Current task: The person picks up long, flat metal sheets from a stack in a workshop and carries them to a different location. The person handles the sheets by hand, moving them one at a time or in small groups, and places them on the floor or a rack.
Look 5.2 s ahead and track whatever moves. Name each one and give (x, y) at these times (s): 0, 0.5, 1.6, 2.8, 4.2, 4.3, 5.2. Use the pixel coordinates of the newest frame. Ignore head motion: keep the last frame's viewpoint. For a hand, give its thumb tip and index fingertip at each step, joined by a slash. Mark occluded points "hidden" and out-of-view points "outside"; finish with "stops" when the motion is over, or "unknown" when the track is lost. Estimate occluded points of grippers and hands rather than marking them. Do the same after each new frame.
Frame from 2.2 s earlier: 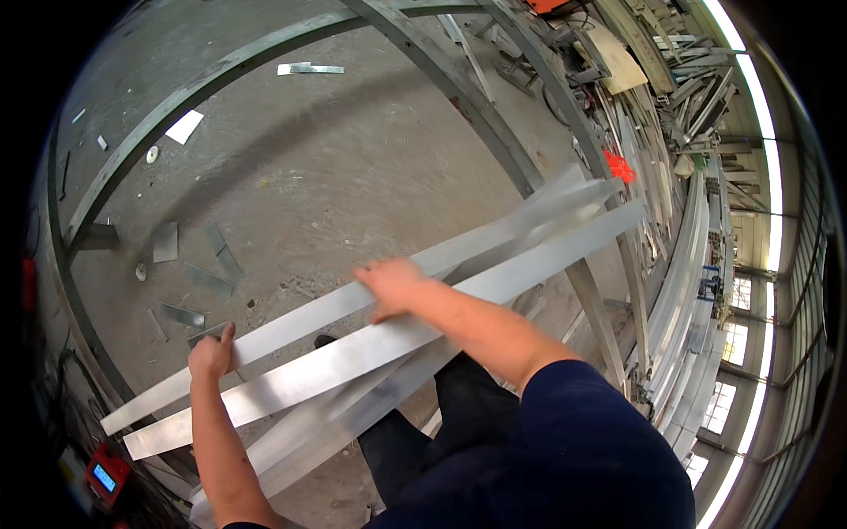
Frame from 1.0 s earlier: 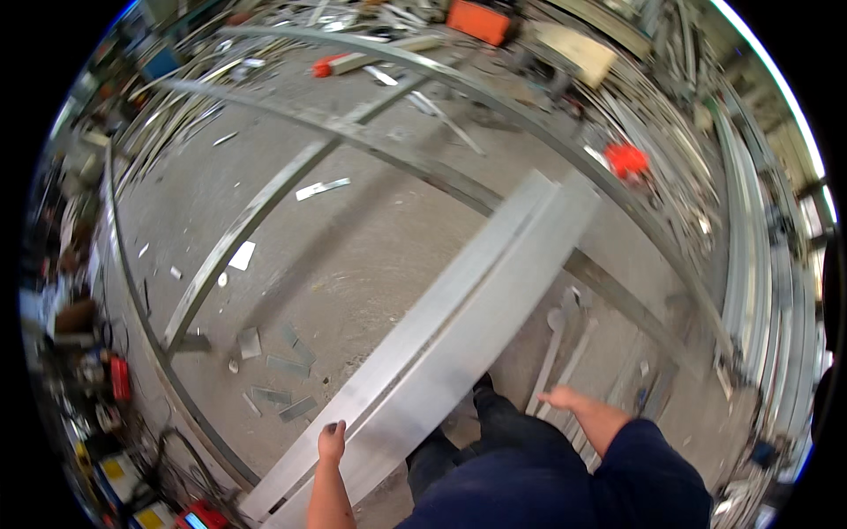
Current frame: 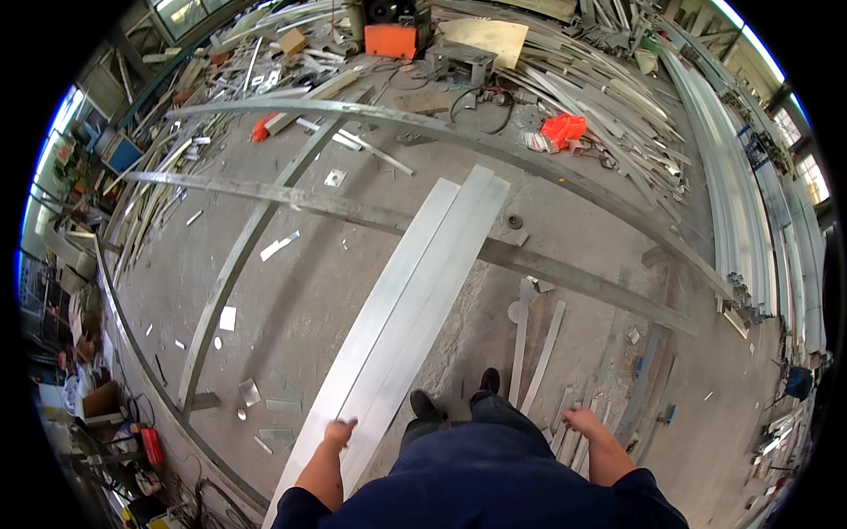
left hand: (358, 421)/(349, 435) (405, 399)/(397, 415) (427, 279)/(427, 292) (470, 169)/(472, 184) (281, 175)/(286, 186) (278, 175)/(282, 186) (213, 169)/(215, 182)
right hand: (561, 411)/(564, 418) (581, 315)/(583, 315) (646, 189)/(649, 200) (553, 102)/(558, 109) (310, 60)/(314, 63) (308, 60)/(312, 63) (228, 97)/(228, 99)

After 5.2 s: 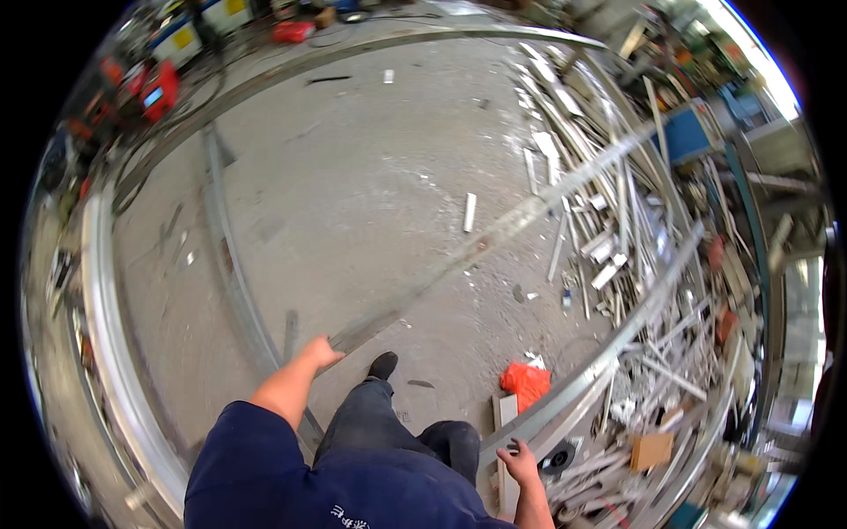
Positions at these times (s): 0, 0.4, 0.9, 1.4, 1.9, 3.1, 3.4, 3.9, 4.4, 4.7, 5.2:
long weathered steel tube: (443, 268) (388, 318) (395, 310) (423, 380) (424, 385) (500, 393) stops
left hand: (343, 356)/(325, 343) (352, 355)/(328, 338) (365, 343)/(354, 326) (392, 391)/(386, 378) (396, 396)/(395, 388) (373, 444)/(358, 432) (335, 455)/(326, 454) (406, 426)/(390, 425) (418, 510)/(414, 518) (410, 511)/(415, 514) outside
right hand: (500, 452)/(515, 439) (471, 338)/(472, 298) (456, 283)/(445, 264) (483, 346)/(480, 331) (490, 359)/(486, 345) (485, 429)/(494, 414) (527, 448)/(534, 446) (553, 396)/(550, 398) (547, 342)/(546, 341) (497, 352)/(501, 347) (328, 430)/(333, 410)

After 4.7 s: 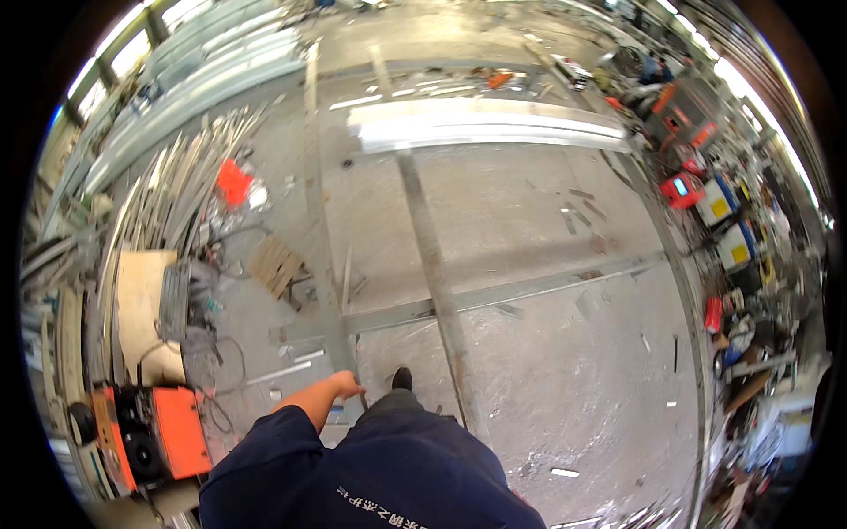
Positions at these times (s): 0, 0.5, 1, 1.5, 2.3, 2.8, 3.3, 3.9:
left hand: (367, 391)/(353, 391) (295, 376)/(296, 384) (378, 473)/(390, 479) (480, 445)/(492, 436) outside/(530, 523) outside outside outside
right hand: (515, 493)/(509, 495) (494, 347)/(501, 353) (319, 220)/(330, 225) (292, 369)/(296, 364) (341, 523)/(338, 513) outside outside outside

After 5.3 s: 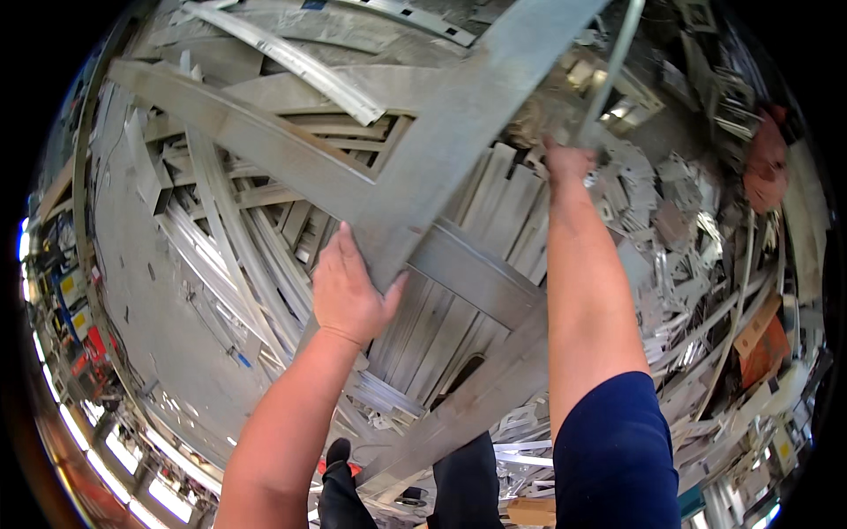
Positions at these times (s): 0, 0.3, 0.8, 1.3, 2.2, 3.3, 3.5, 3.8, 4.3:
single flat silver metal bar: (619, 53) (617, 60) (617, 39) (698, 229) (185, 499) (173, 468) (175, 465) (171, 475) (138, 457)
left hand: (394, 278)/(339, 223) (388, 282)/(335, 226) (386, 278)/(331, 226) (396, 276)/(337, 219) outside (274, 524)/(281, 518) (261, 517)/(270, 513) (258, 526)/(265, 524) (229, 502)/(235, 502)
right hand: (548, 139)/(590, 153) (545, 168)/(558, 182) (561, 178)/(568, 198) (576, 406)/(568, 404) outside (191, 516)/(191, 512) (176, 490)/(175, 485) (161, 479)/(160, 474) (130, 458)/(129, 454)

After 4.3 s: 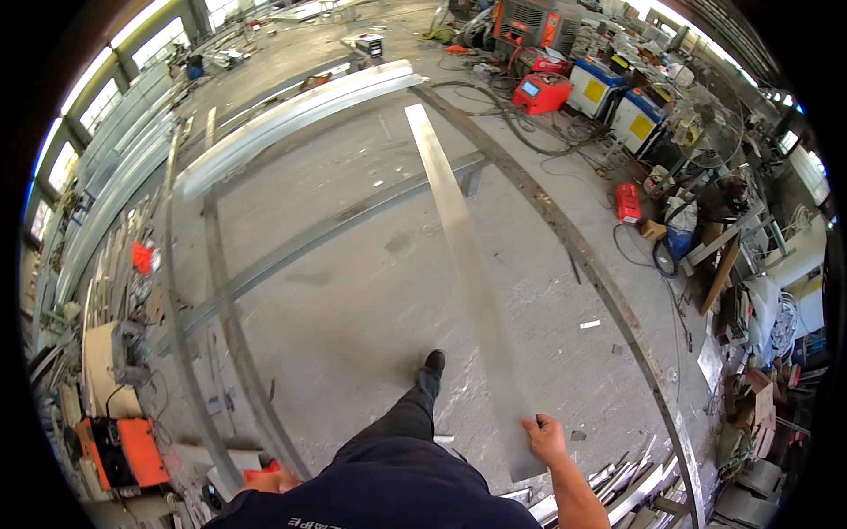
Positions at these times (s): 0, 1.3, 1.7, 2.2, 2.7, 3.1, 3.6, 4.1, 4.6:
single flat silver metal bar: (470, 264) (575, 91) (580, 67) (580, 62) (563, 34) (544, 31) (519, 36) (465, 2) outside
left hand: (302, 474)/(299, 477) (452, 202)/(448, 213) (448, 150)/(443, 159) (463, 140)/(456, 149) (473, 97)/(470, 104) (471, 92)/(466, 99) (436, 51)/(432, 57) (425, 46)/(424, 50) (396, 35)/(394, 38)
right hand: (527, 422)/(531, 431) (627, 95)/(618, 94) (616, 55)/(621, 57) (597, 47)/(599, 47) (563, 30)/(561, 28) (544, 27)/(543, 27) (516, 36)/(519, 36) (463, 2)/(462, 3) outside

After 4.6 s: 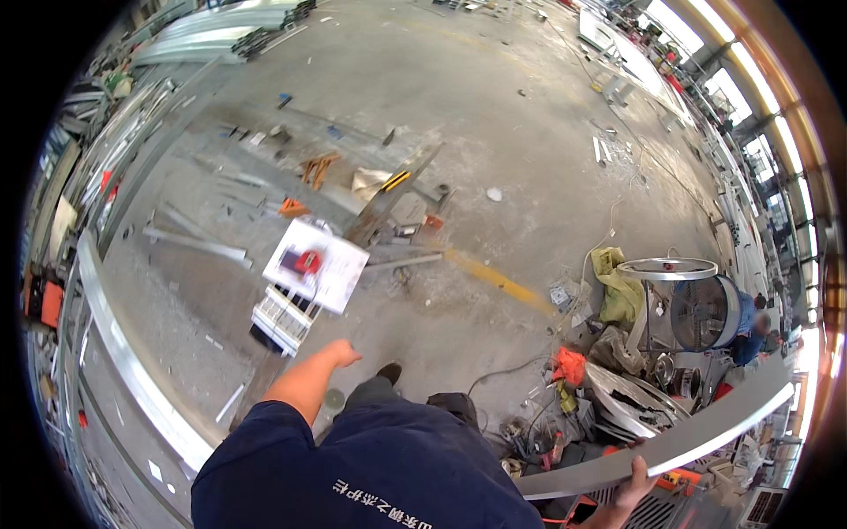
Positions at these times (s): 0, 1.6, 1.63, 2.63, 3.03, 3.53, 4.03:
single flat silver metal bar: (662, 452) (516, 30) (510, 25) outside outside (209, 16) (180, 24)
left hand: (362, 357)/(350, 358) (461, 49)/(454, 42) (456, 47)/(448, 39) outside/(324, 3) (299, 4)/(286, 15) (236, 16)/(230, 23) (204, 21)/(201, 26)
right hand: (642, 459)/(657, 438) (594, 22)/(584, 23) (583, 16)/(572, 17) outside outside (330, 4)/(334, 6) outside

